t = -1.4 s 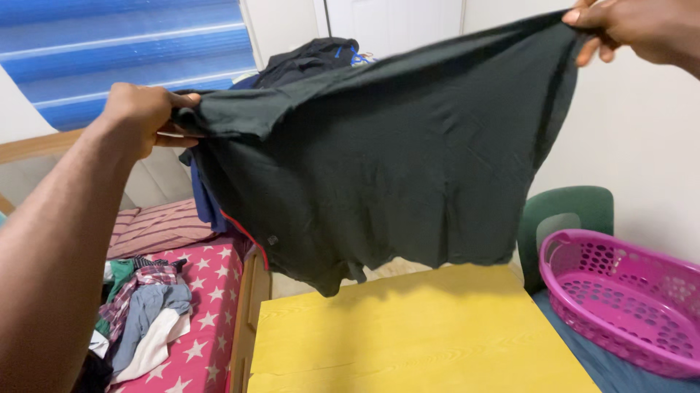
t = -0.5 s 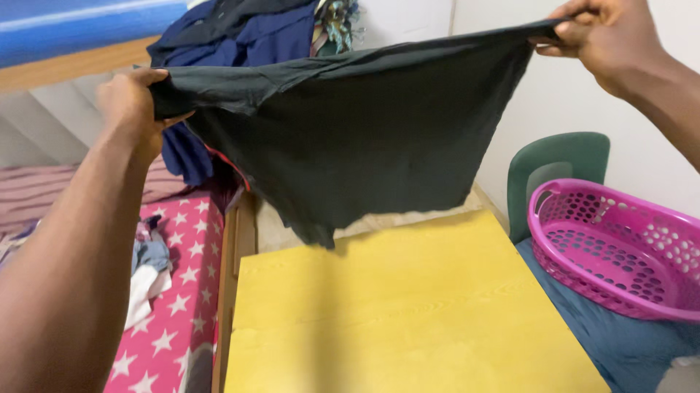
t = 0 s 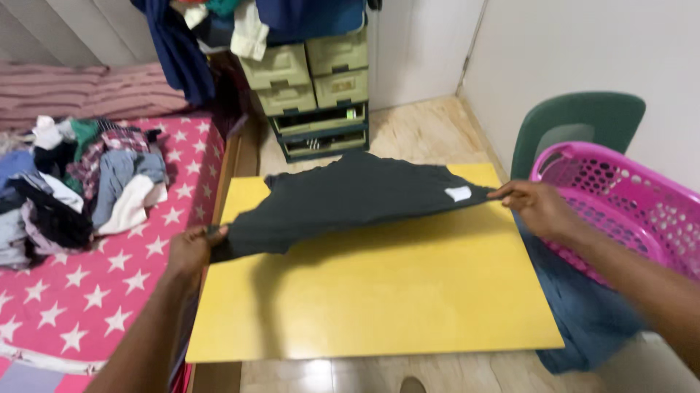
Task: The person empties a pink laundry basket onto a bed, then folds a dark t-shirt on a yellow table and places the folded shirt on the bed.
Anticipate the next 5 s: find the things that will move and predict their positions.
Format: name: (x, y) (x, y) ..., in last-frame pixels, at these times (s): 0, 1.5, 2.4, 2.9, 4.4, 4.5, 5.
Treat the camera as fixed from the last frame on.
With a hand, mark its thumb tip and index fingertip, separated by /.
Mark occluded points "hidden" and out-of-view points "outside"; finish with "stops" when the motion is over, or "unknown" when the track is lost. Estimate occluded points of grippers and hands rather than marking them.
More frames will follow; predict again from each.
dark t-shirt with red collar: (350, 196) (351, 235) (362, 236) (364, 241) (358, 249) stops
left hand: (224, 231)/(226, 232) (303, 283)/(276, 255) (312, 266)/(282, 236) (315, 273)/(282, 244) (309, 336)/(302, 321) (308, 337)/(303, 319) (286, 327)/(278, 313)
right hand: (502, 200)/(492, 196) (432, 264)/(442, 232) (433, 225)/(434, 201) (440, 239)/(442, 213) (462, 324)/(453, 310) (463, 322)/(455, 311) (467, 320)/(461, 308)

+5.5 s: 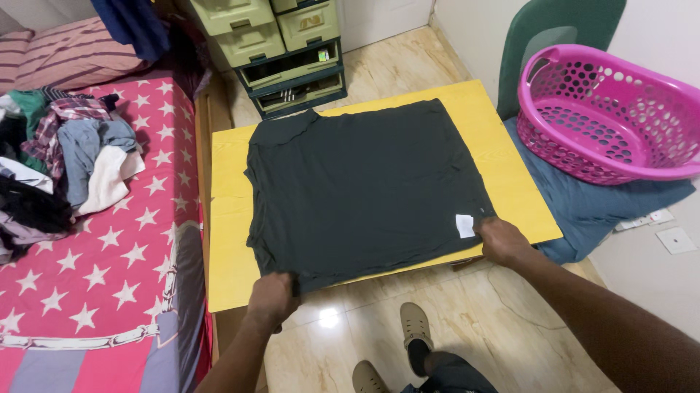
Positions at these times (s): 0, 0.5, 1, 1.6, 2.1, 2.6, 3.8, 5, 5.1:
dark t-shirt with red collar: (363, 192) (358, 171) (368, 147) (358, 131) (356, 136) (356, 130) (366, 190) (350, 207) (351, 208)
left hand: (296, 297)/(291, 290) (263, 241)/(260, 236) (247, 150)/(239, 149) (240, 109)/(246, 108) (264, 124)/(250, 110) (294, 164)/(269, 156) (292, 242)/(262, 221) (273, 209)/(272, 205) (272, 205)/(268, 201)
right hand: (492, 240)/(478, 233) (494, 195)/(488, 190) (478, 116)/(479, 114) (447, 73)/(447, 74) (433, 85)/(441, 74) (416, 127)/(423, 110) (435, 193)/(447, 169) (303, 166)/(299, 167) (304, 168)/(299, 167)

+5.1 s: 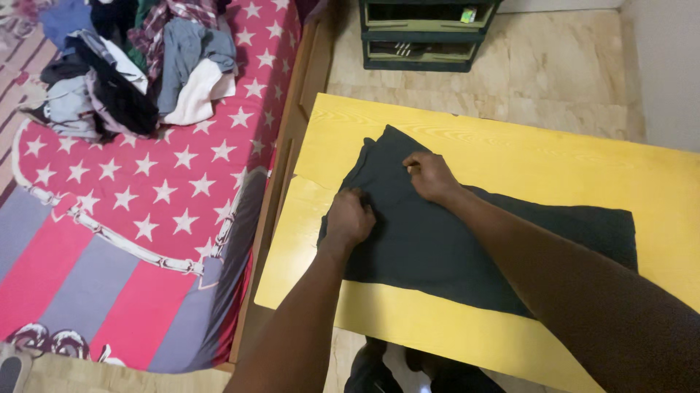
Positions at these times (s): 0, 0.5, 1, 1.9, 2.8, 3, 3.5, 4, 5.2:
dark t-shirt with red collar: (454, 242) (445, 239) (446, 244) (460, 243) (460, 242) (462, 243) (484, 234) (488, 227) (491, 230)
left hand: (365, 205)/(361, 196) (360, 201)/(350, 186) (361, 199)/(349, 186) (350, 154)/(361, 179) (368, 191)/(366, 191) (359, 170)/(370, 190) (361, 179)/(361, 191) (380, 201)/(375, 176) (412, 259)/(389, 192)
right hand: (413, 167)/(406, 163) (403, 168)/(402, 169) (404, 159)/(408, 155) (409, 202)/(394, 206) (411, 170)/(426, 154) (404, 179)/(409, 168) (415, 203)/(407, 183) (411, 208)/(406, 189) (572, 229)/(607, 209)

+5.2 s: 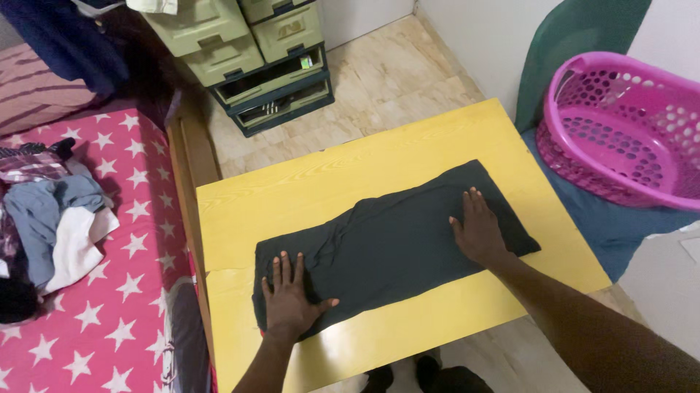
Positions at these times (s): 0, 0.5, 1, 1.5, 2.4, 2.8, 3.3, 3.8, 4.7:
dark t-shirt with red collar: (394, 246) (400, 242) (405, 243) (409, 245) (405, 245) (392, 252) (396, 249) (383, 251) (362, 258)
left hand: (340, 303)/(296, 253) (344, 291)/(301, 247) (364, 294)/(315, 257) (403, 280)/(373, 251) (457, 219)/(448, 208) (455, 226)/(443, 225) (466, 241)/(459, 200) (438, 248)/(433, 229) (404, 255)/(395, 253)
right hand: (452, 217)/(467, 190) (489, 219)/(496, 191) (493, 224)/(500, 192) (501, 225)/(502, 197) (498, 193)/(502, 173) (480, 216)/(464, 197) (473, 220)/(469, 190) (461, 217)/(472, 208) (427, 246)/(404, 223)

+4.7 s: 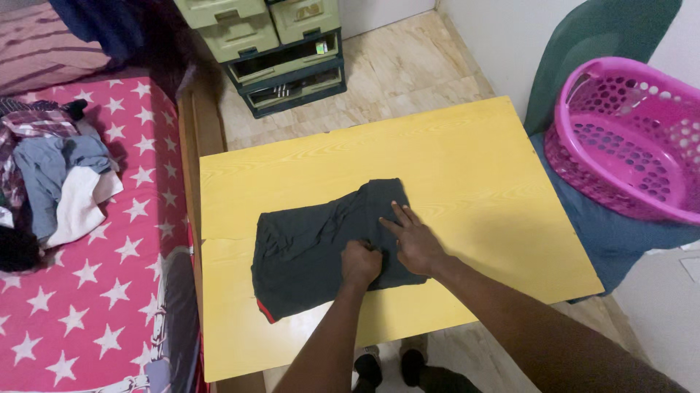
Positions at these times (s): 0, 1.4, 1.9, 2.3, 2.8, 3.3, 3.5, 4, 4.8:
dark t-shirt with red collar: (337, 249) (314, 245) (314, 247) (310, 245) (307, 246) (287, 253) (276, 260) (272, 265) (267, 258)
left hand: (379, 251)/(371, 248) (338, 249)/(328, 254) (317, 239)/(318, 258) (306, 235)/(312, 237) (317, 258)/(314, 257) (282, 247)/(285, 250) (256, 254)/(263, 275) (258, 269)/(245, 283) (213, 241)/(243, 223)
right hand: (403, 244)/(383, 219) (356, 247)/(340, 217) (329, 243)/(341, 227) (327, 274)/(329, 250) (344, 231)/(366, 220) (285, 247)/(292, 229) (287, 249)/(282, 238) (284, 259)/(301, 235) (274, 247)/(273, 233)

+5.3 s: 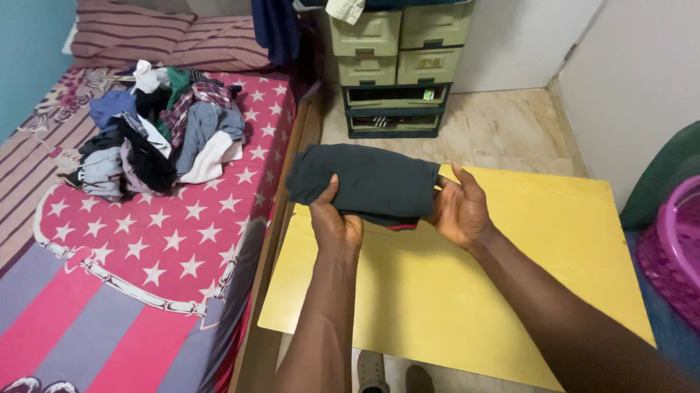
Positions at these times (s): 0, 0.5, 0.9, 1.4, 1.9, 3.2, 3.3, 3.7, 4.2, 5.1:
dark t-shirt with red collar: (365, 183) (361, 222) (299, 264) outside outside outside outside outside outside (20, 311)
left hand: (333, 177)/(329, 166) (291, 229)/(299, 209) (176, 327)/(206, 274) outside outside outside outside outside outside outside
right hand: (456, 162)/(415, 169) (418, 196)/(406, 185) (361, 200)/(345, 198) (152, 308)/(144, 301) outside outside outside outside outside (49, 319)/(43, 308)

